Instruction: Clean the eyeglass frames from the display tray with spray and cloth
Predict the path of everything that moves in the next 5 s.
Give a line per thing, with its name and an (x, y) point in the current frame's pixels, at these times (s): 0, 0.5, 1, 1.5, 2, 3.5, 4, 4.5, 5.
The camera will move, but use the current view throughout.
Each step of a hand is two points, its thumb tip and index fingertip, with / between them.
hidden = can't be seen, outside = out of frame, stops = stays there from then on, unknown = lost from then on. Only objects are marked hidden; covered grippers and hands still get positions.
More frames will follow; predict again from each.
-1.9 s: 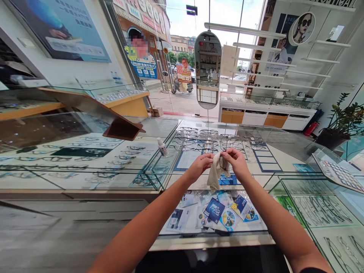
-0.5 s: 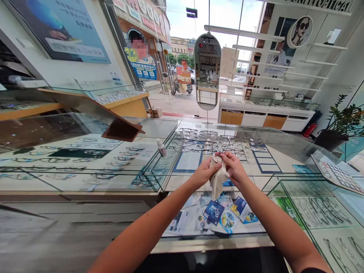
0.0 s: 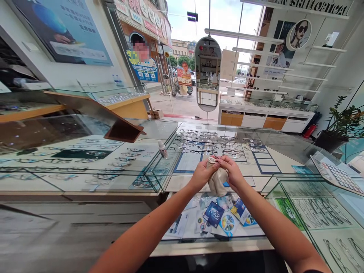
left hand: (221, 162)/(220, 163) (218, 163)/(220, 169) (218, 161)/(219, 165) (221, 170)/(224, 165) (218, 160)/(221, 164) (223, 173)/(221, 169) (217, 162)/(218, 171) (221, 168)/(219, 168) (221, 169)/(221, 170)

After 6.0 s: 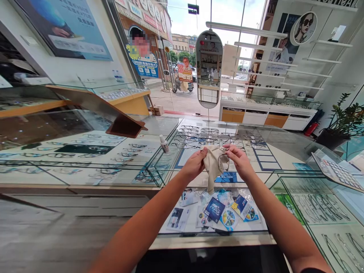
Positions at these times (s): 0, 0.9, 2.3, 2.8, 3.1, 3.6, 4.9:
beige cleaning cloth: (212, 165) (212, 167) (206, 164) (210, 150) (211, 152) (211, 159) (193, 156)
thin dark-rimmed eyeglasses: (222, 158) (218, 160) (218, 159) (222, 157) (217, 156) (225, 150) (228, 153)
left hand: (210, 146)/(214, 150) (216, 160)/(215, 156) (201, 142)/(203, 150) (199, 138)/(207, 140) (204, 142)/(214, 142) (204, 142)/(205, 146) (200, 185)/(187, 167)
right hand: (226, 151)/(227, 155) (219, 163)/(219, 165) (221, 159)/(220, 161) (223, 154)/(224, 157) (216, 160)/(217, 161) (224, 152)/(225, 154) (229, 151)/(230, 154)

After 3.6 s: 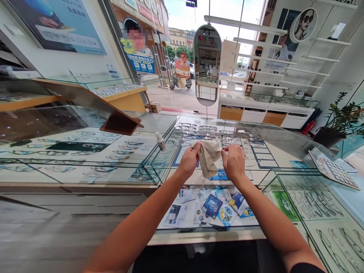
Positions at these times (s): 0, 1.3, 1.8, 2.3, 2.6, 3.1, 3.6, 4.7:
beige cleaning cloth: (209, 157) (191, 154) stops
thin dark-rimmed eyeglasses: (223, 148) (226, 151) (230, 137) (222, 124) (222, 121) (221, 117) (215, 110) (218, 103)
left hand: (201, 140)/(203, 143) (197, 183)/(184, 165) (229, 145)/(227, 121) (211, 133)/(201, 112) (208, 128)/(196, 105) (206, 123)/(191, 102) (202, 117)/(182, 94) (208, 112)/(191, 91)
right hand: (222, 150)/(223, 152) (227, 149)/(228, 152) (240, 134)/(238, 139) (249, 140)/(242, 116) (241, 139)/(252, 112) (239, 131)/(247, 111) (237, 123)/(246, 103) (239, 117)/(244, 100)

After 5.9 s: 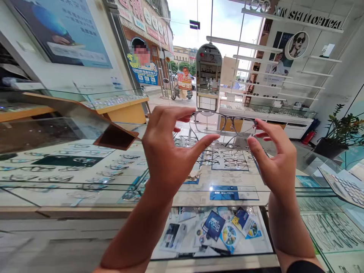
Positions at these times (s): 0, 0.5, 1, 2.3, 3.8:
thin dark-rimmed eyeglasses: (225, 124) (223, 123) (225, 123) (227, 130) (232, 147)
left hand: (217, 133)/(199, 113) (216, 132)/(197, 111) (217, 132)/(200, 107) (225, 146)/(199, 115) (219, 147)/(226, 153)
right hand: (249, 138)/(251, 120) (248, 137)/(250, 119) (247, 139)/(256, 117) (264, 132)/(264, 128) (227, 156)/(225, 146)

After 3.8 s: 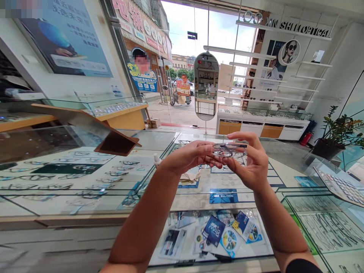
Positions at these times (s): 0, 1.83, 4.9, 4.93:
thin dark-rimmed eyeglasses: (227, 149) (248, 149) hidden hidden
right hand: (223, 158)/(221, 148) (251, 144)/(249, 144) (233, 163)/(233, 165) (233, 163)/(233, 164)

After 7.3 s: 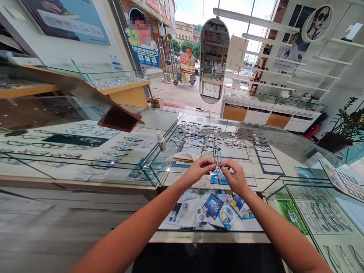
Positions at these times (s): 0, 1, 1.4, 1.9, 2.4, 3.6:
thin metal eyeglasses: (218, 166) (215, 163) (233, 157) (226, 168) (225, 174) (262, 150)
left hand: (218, 166)/(214, 166) (213, 162)/(209, 164) (210, 160)/(207, 162) (213, 164)/(209, 162) (213, 165)/(208, 167) (168, 139)/(151, 133)
right hand: (223, 167)/(218, 168) (220, 166)/(223, 167) (235, 154)/(235, 155) (232, 172)/(231, 172) (232, 181)/(229, 182) (270, 152)/(266, 155)

